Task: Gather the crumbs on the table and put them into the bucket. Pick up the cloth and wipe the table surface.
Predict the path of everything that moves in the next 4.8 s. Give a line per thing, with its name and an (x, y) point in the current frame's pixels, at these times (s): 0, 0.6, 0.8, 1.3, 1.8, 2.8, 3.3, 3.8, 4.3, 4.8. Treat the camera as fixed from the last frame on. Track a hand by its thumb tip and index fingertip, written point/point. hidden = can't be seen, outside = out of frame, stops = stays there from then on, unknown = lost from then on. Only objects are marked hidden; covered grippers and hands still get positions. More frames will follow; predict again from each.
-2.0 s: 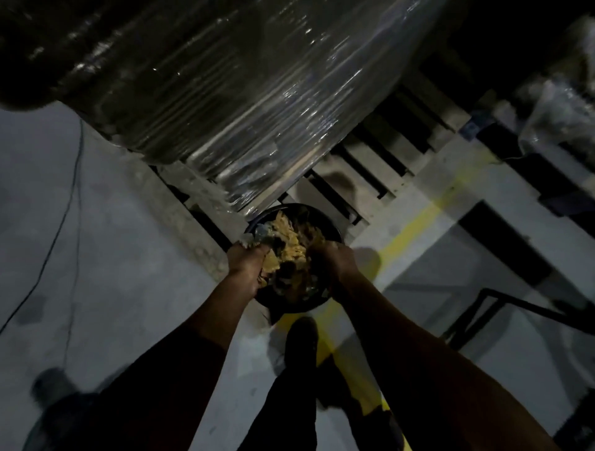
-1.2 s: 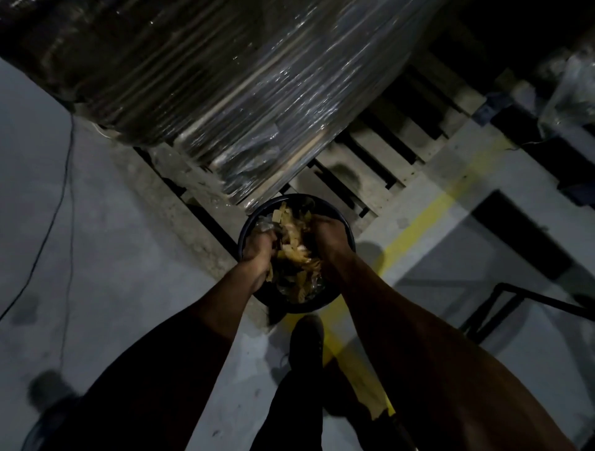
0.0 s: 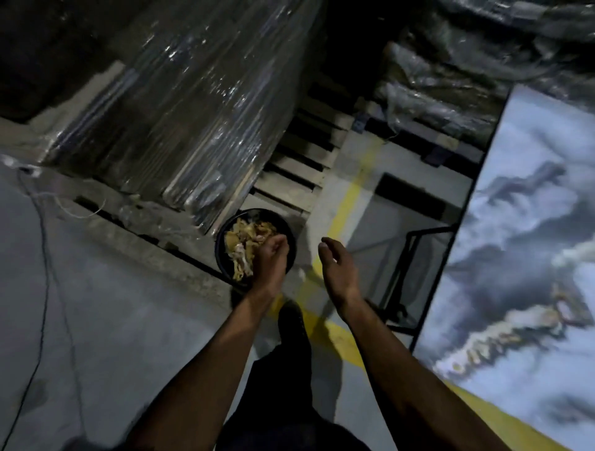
left hand: (285, 241)/(287, 237) outside outside outside outside outside outside outside outside outside
right hand: (321, 243)/(322, 237) outside outside outside outside outside outside outside outside outside

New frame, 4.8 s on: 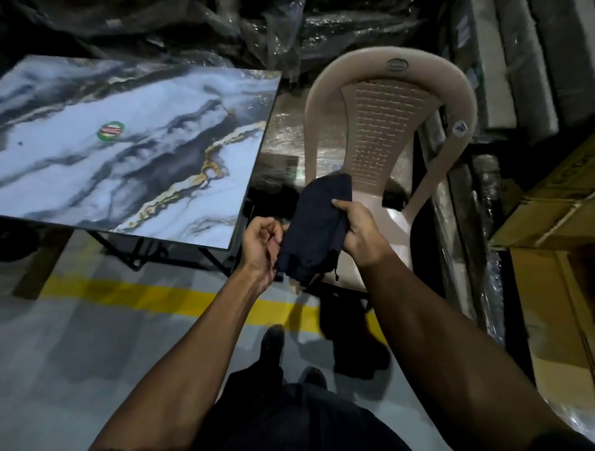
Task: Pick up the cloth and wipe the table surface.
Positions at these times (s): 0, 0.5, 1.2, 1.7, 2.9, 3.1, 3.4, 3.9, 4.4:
dark navy cloth: (314, 229) (216, 204) (144, 161) (162, 135) (238, 116) (202, 139) (246, 140) (214, 219) (206, 177)
left hand: (273, 219)/(277, 237) (188, 182)/(204, 183) (114, 133)/(112, 125) (104, 99)/(101, 103) (145, 137)/(140, 129) (142, 136)/(140, 129) (141, 133)/(140, 127) (144, 145)/(145, 137) (135, 142)/(145, 133)
right hand: (327, 206)/(324, 203) (208, 169)/(200, 158) (150, 120)/(146, 126) (186, 92)/(179, 94) (203, 106)/(218, 95) (169, 131)/(180, 120) (217, 122)/(237, 113) (179, 192)/(213, 187) (171, 154)/(199, 145)

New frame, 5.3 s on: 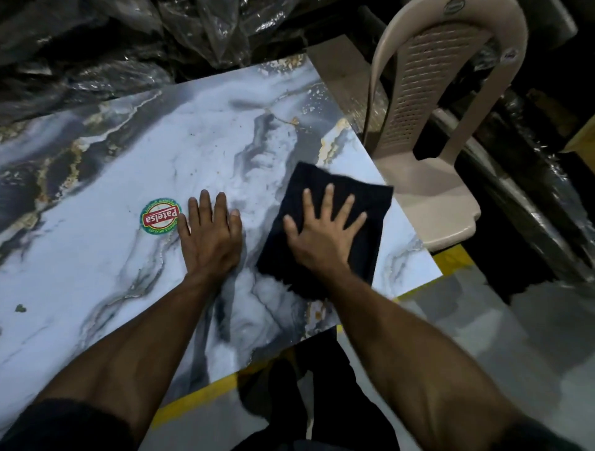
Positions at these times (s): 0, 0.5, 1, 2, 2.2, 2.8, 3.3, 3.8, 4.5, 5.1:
dark navy cloth: (325, 232) (391, 249) (312, 230) (355, 280) (376, 236) (362, 275) (306, 184) (338, 219) (259, 169) (284, 99)
left hand: (230, 214)/(217, 198) (229, 214)/(216, 198) (228, 213)/(217, 197) (221, 215)/(216, 198) (220, 216)/(216, 198) (219, 217)/(216, 199) (221, 216)/(215, 196) (215, 174)/(203, 161) (205, 165)/(187, 157) (208, 169)/(182, 160)
right hand: (288, 219)/(309, 192) (367, 216)/(399, 206) (271, 226)/(278, 195) (327, 266)/(338, 239) (348, 220)/(367, 199) (330, 262)/(351, 235) (277, 178)/(291, 152) (307, 209)/(323, 183) (230, 169)/(229, 146) (254, 93)/(264, 76)

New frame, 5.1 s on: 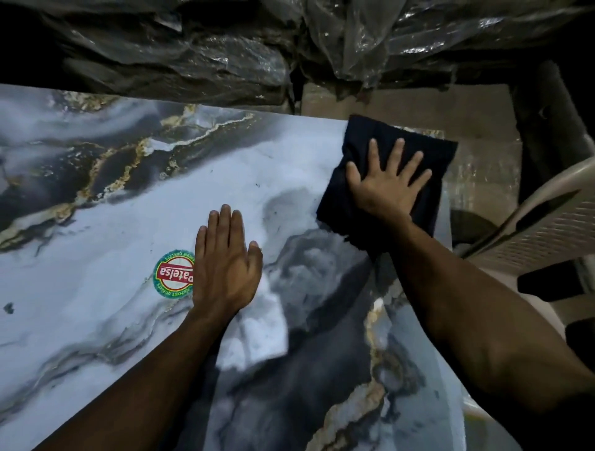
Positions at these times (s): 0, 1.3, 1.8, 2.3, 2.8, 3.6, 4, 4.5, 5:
dark navy cloth: (385, 183) (357, 197) (405, 157) (322, 268) (311, 200) (233, 140) (290, 161) (225, 145) (337, 161)
left hand: (251, 243)/(232, 214) (246, 243)/(233, 216) (247, 243)/(232, 215) (242, 240)/(233, 220) (171, 217)/(165, 188) (129, 177)/(120, 153) (127, 172)/(114, 151) (128, 172)/(115, 154) (125, 169)/(116, 151)
right hand: (351, 164)/(376, 143) (325, 187)/(344, 161) (372, 133)/(402, 113) (280, 268)/(292, 228) (272, 185)/(299, 158) (195, 127)/(223, 101) (259, 145)/(292, 122) (187, 132)/(215, 107) (309, 137)/(348, 126)

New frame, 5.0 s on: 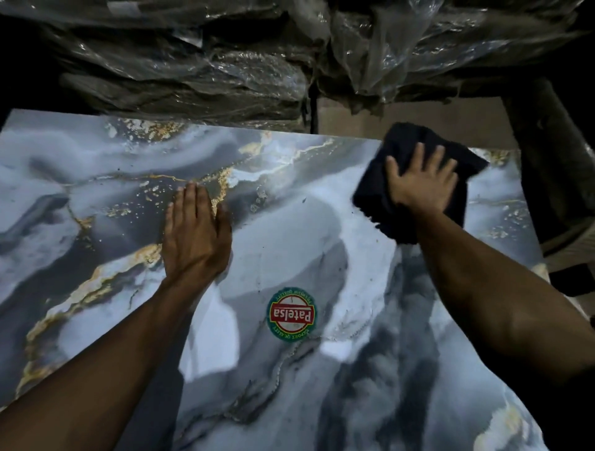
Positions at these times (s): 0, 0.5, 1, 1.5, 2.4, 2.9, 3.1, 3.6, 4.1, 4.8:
dark navy cloth: (417, 183) (264, 201) (438, 230) (347, 256) (389, 310) (287, 365) (316, 374) (368, 394) (439, 426) outside
left hand: (221, 205)/(198, 184) (216, 205)/(194, 185) (218, 205)/(195, 186) (214, 206)/(195, 186) (214, 209)/(202, 199) (182, 362)/(165, 316) (185, 359)/(165, 320) (183, 361)/(165, 321) (174, 358)/(164, 318) (169, 364)/(165, 323)
right hand: (391, 161)/(423, 149) (231, 201)/(245, 172) (409, 210)/(440, 194) (309, 244)/(330, 211) (350, 295)/(378, 262) (244, 364)/(266, 315) (270, 368)/(293, 317) (324, 380)/(356, 332) (398, 404)/(433, 361) (336, 447)/(367, 389)

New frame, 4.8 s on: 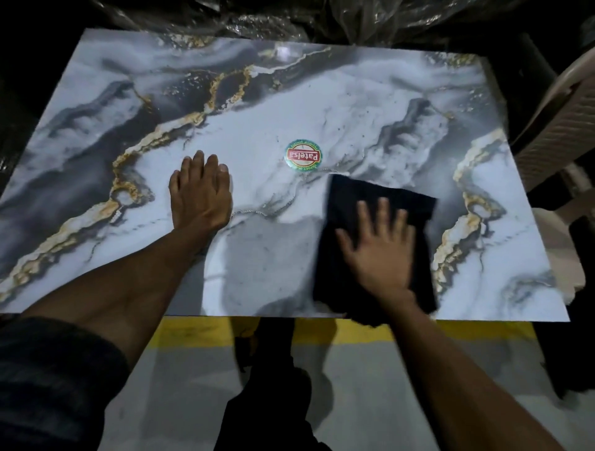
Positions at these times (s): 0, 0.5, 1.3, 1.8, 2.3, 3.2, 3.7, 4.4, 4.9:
dark navy cloth: (376, 249) (308, 280) (249, 278) (350, 272) (202, 266) (268, 273) (191, 257) (278, 206) (280, 204)
left hand: (217, 169)/(211, 156) (219, 168)/(212, 156) (173, 207)/(173, 185) (105, 226)/(96, 205) (90, 219)/(96, 206) (90, 219)/(95, 205) (93, 219)/(95, 205) (99, 219)/(95, 206) (106, 185)/(106, 188)
right hand: (340, 234)/(363, 208) (275, 267)/(296, 234) (213, 265)/(238, 237) (318, 247)/(355, 229) (161, 255)/(193, 224) (229, 258)/(263, 230) (149, 246)/(182, 215) (244, 188)/(276, 167) (243, 189)/(274, 165)

